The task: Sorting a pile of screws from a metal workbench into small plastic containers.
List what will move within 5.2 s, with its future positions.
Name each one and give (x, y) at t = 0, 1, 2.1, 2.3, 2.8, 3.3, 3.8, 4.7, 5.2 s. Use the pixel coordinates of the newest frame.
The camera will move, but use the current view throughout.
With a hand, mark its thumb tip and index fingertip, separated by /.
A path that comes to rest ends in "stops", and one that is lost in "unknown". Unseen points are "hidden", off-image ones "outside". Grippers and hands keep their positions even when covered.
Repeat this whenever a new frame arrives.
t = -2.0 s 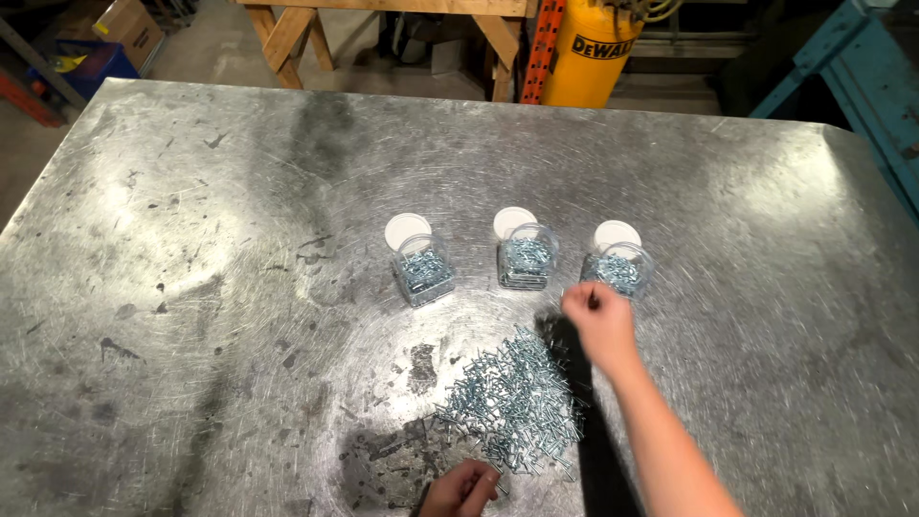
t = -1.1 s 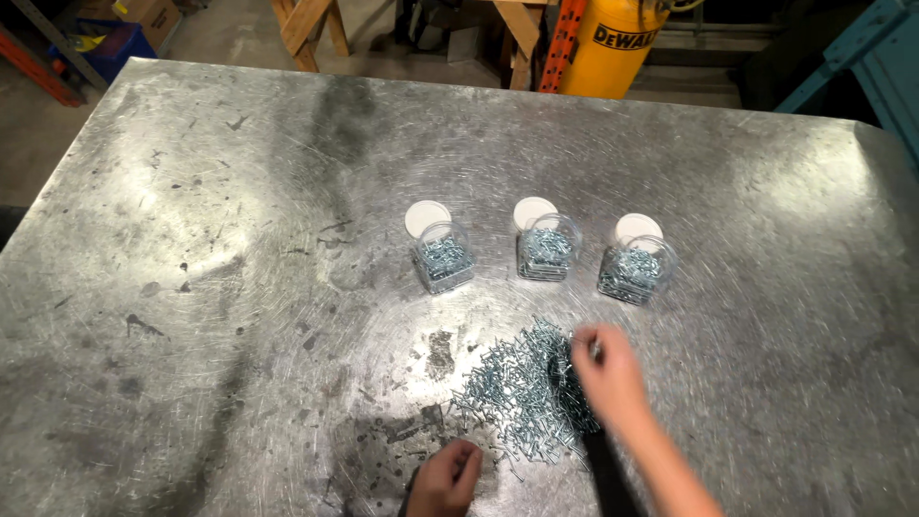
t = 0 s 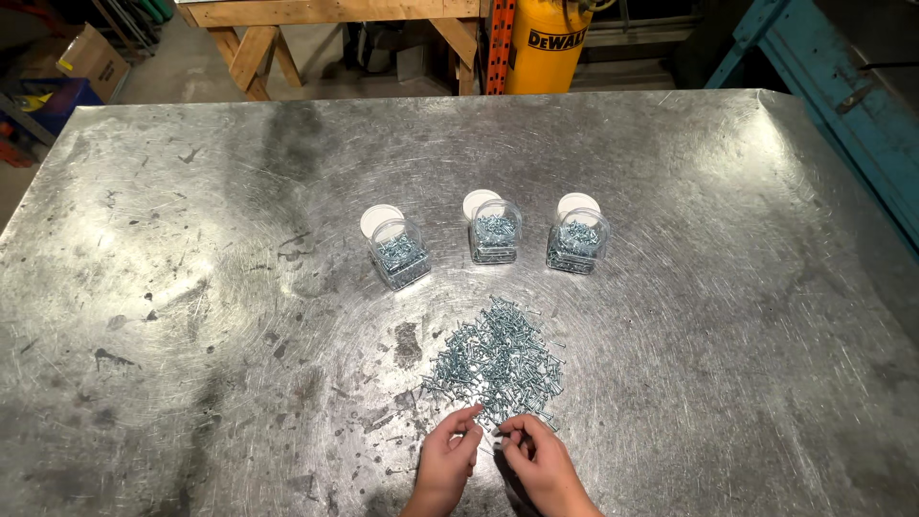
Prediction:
left hand: (479, 430)/(482, 407) (495, 431)/(493, 429) (493, 429)/(494, 428) (494, 429)/(495, 427) (496, 424)/(495, 431) (500, 422)/(502, 423) (491, 421)/(492, 433) (465, 435)/(464, 436) (484, 453)/(488, 450)
right hand: (507, 443)/(498, 433) (505, 436)/(505, 444) (506, 433)/(505, 440) (507, 433)/(506, 440) (509, 433)/(506, 439) (514, 429)/(512, 432) (612, 280)/(609, 281) (561, 366)/(557, 361) (520, 477)/(517, 469)

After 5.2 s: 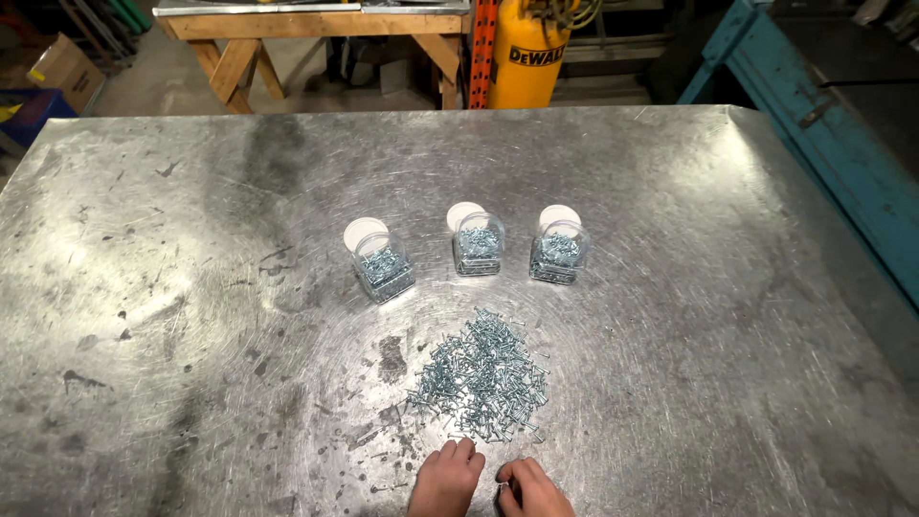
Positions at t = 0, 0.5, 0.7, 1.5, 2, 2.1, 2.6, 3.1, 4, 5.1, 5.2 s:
small silver screw: (504, 484) (486, 458) (482, 452) (482, 448) (481, 450) (483, 451) (482, 450) hidden hidden hidden hidden
left hand: (469, 467)/(472, 464) (470, 445)/(472, 429) (477, 447)/(476, 444) (479, 443)/(478, 442) (476, 446)/(476, 446) (478, 447)/(478, 447) (475, 450)/(475, 451) (375, 303)/(375, 301) (413, 317)/(412, 330) (478, 458)/(482, 457) (482, 462)/(484, 457)
right hand: (505, 490)/(502, 483) (494, 466)/(490, 464) (490, 454)/(488, 463) (488, 451)/(488, 456) (487, 452)/(487, 458) (487, 452)/(487, 457) (488, 450)/(485, 458) (497, 455)/(488, 452) (503, 467)/(496, 464) (497, 455)/(487, 454) (496, 454)/(488, 455)

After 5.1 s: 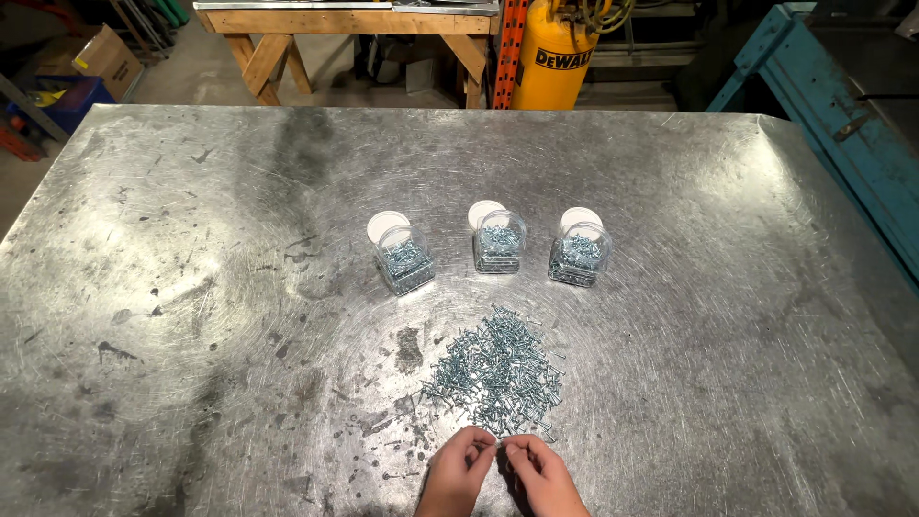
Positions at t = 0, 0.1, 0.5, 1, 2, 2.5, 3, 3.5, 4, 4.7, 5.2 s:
small silver screw: (500, 444) (501, 445) (501, 453) (502, 447) (501, 445) (498, 445) (517, 336) (533, 240) hidden hidden hidden
left hand: (491, 450)/(495, 449) (495, 454)/(497, 449) (495, 459)/(500, 456) (494, 449)/(494, 445) (495, 449)/(495, 449) (491, 446)/(489, 445) (489, 441)/(486, 441) (487, 448)/(483, 447) (460, 447)/(459, 450) (457, 425)/(461, 429) (476, 436)/(479, 436)
right hand: (510, 449)/(500, 447) (508, 447)/(500, 448) (506, 453)/(506, 460) (506, 453)/(501, 453) (506, 449)/(504, 456) (505, 450)/(503, 459) (520, 439)/(513, 438) (539, 244)/(541, 248) (537, 282)/(536, 296) (517, 452)/(508, 448) (493, 433)/(490, 440)

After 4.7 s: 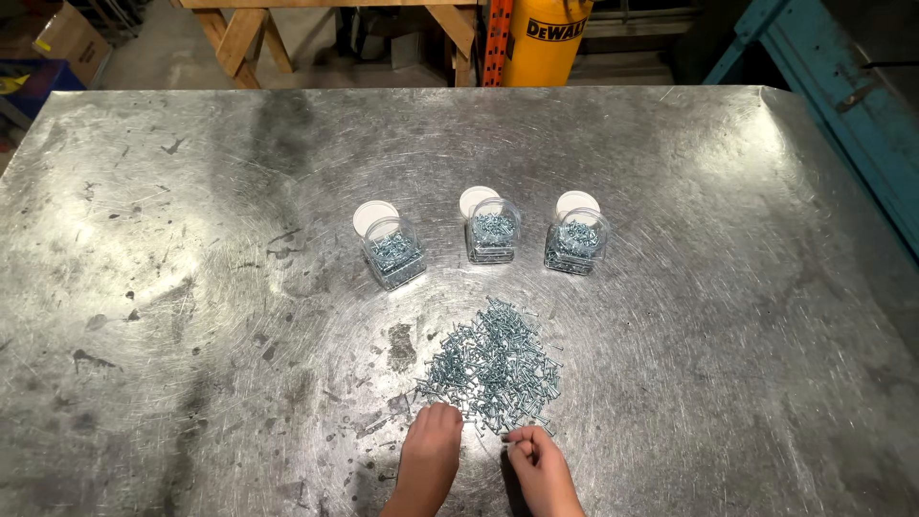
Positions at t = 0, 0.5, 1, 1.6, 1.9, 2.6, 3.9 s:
left hand: (452, 424)/(456, 427) (472, 437)/(476, 436) (481, 444)/(483, 436) (477, 439)/(478, 430) (478, 440)/(478, 432) (481, 440)/(480, 431) (463, 447)/(461, 446)
right hand: (515, 448)/(505, 444) (490, 432)/(487, 439) (491, 438)/(493, 450) (491, 440)/(488, 440) (490, 441)/(486, 442) (492, 443)/(490, 447) (575, 337)/(574, 331)

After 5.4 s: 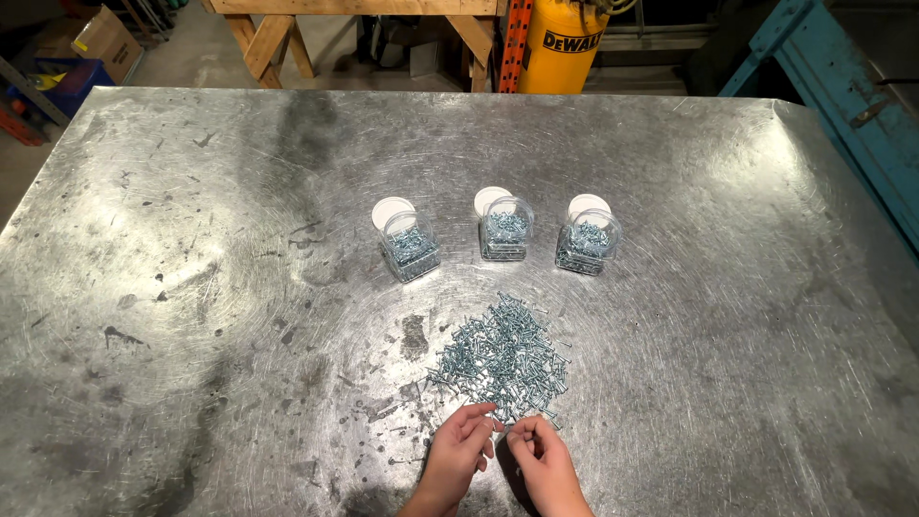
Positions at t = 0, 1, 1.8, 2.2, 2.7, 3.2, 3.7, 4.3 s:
small silver screw: (507, 431) (504, 426) (502, 427) (497, 429) (444, 321) (401, 235) hidden hidden
left hand: (491, 423)/(497, 409) (498, 423)/(496, 426) (494, 427)/(498, 425) (489, 428)/(494, 427) (411, 293)/(410, 291) (396, 239)/(397, 240) (412, 333)/(414, 342) (420, 414)/(422, 403)
right hand: (510, 436)/(512, 441) (505, 434)/(505, 435) (508, 434)/(505, 438) (504, 435)/(499, 436) (504, 436)/(497, 427) (504, 440)/(496, 432) (495, 439)/(506, 441) (499, 426)/(505, 435)

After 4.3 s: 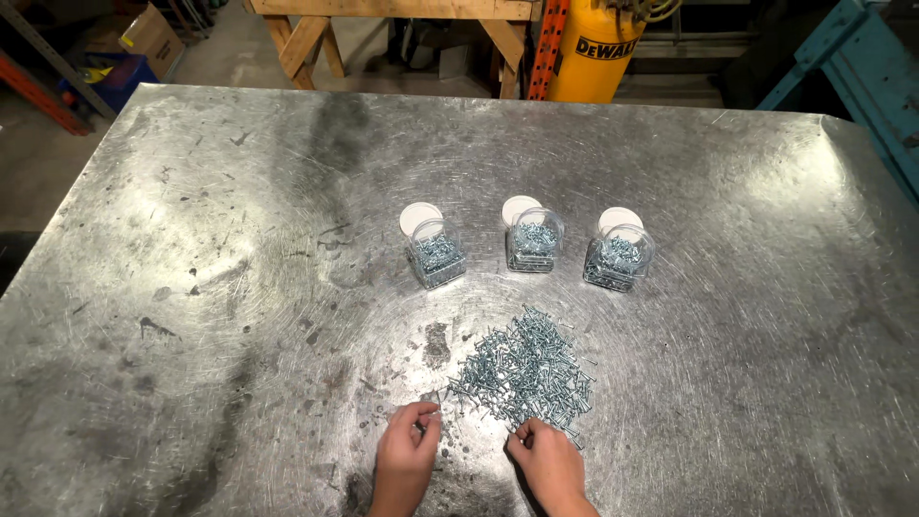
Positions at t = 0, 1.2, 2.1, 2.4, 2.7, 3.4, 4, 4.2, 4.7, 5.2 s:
small silver screw: (511, 432) (511, 437) (514, 438) (513, 438) (513, 439) (514, 439) (569, 248) (560, 235) hidden hidden
left hand: (437, 422)/(439, 411) (508, 443)/(506, 448) (510, 441)/(504, 445) (508, 444)/(504, 444) (506, 443)/(503, 444) (508, 443)/(506, 444) (497, 437)/(497, 439) (488, 443)/(491, 447) (483, 435)/(489, 443) (486, 452)/(490, 462)
right hand: (515, 438)/(520, 448) (517, 443)/(509, 436) (519, 439)/(518, 450) (522, 439)/(519, 446) (521, 440)/(519, 450) (522, 442)/(521, 445) (573, 244)/(574, 252) (571, 238)/(569, 243) (554, 407)/(552, 401) (539, 445)/(545, 448)

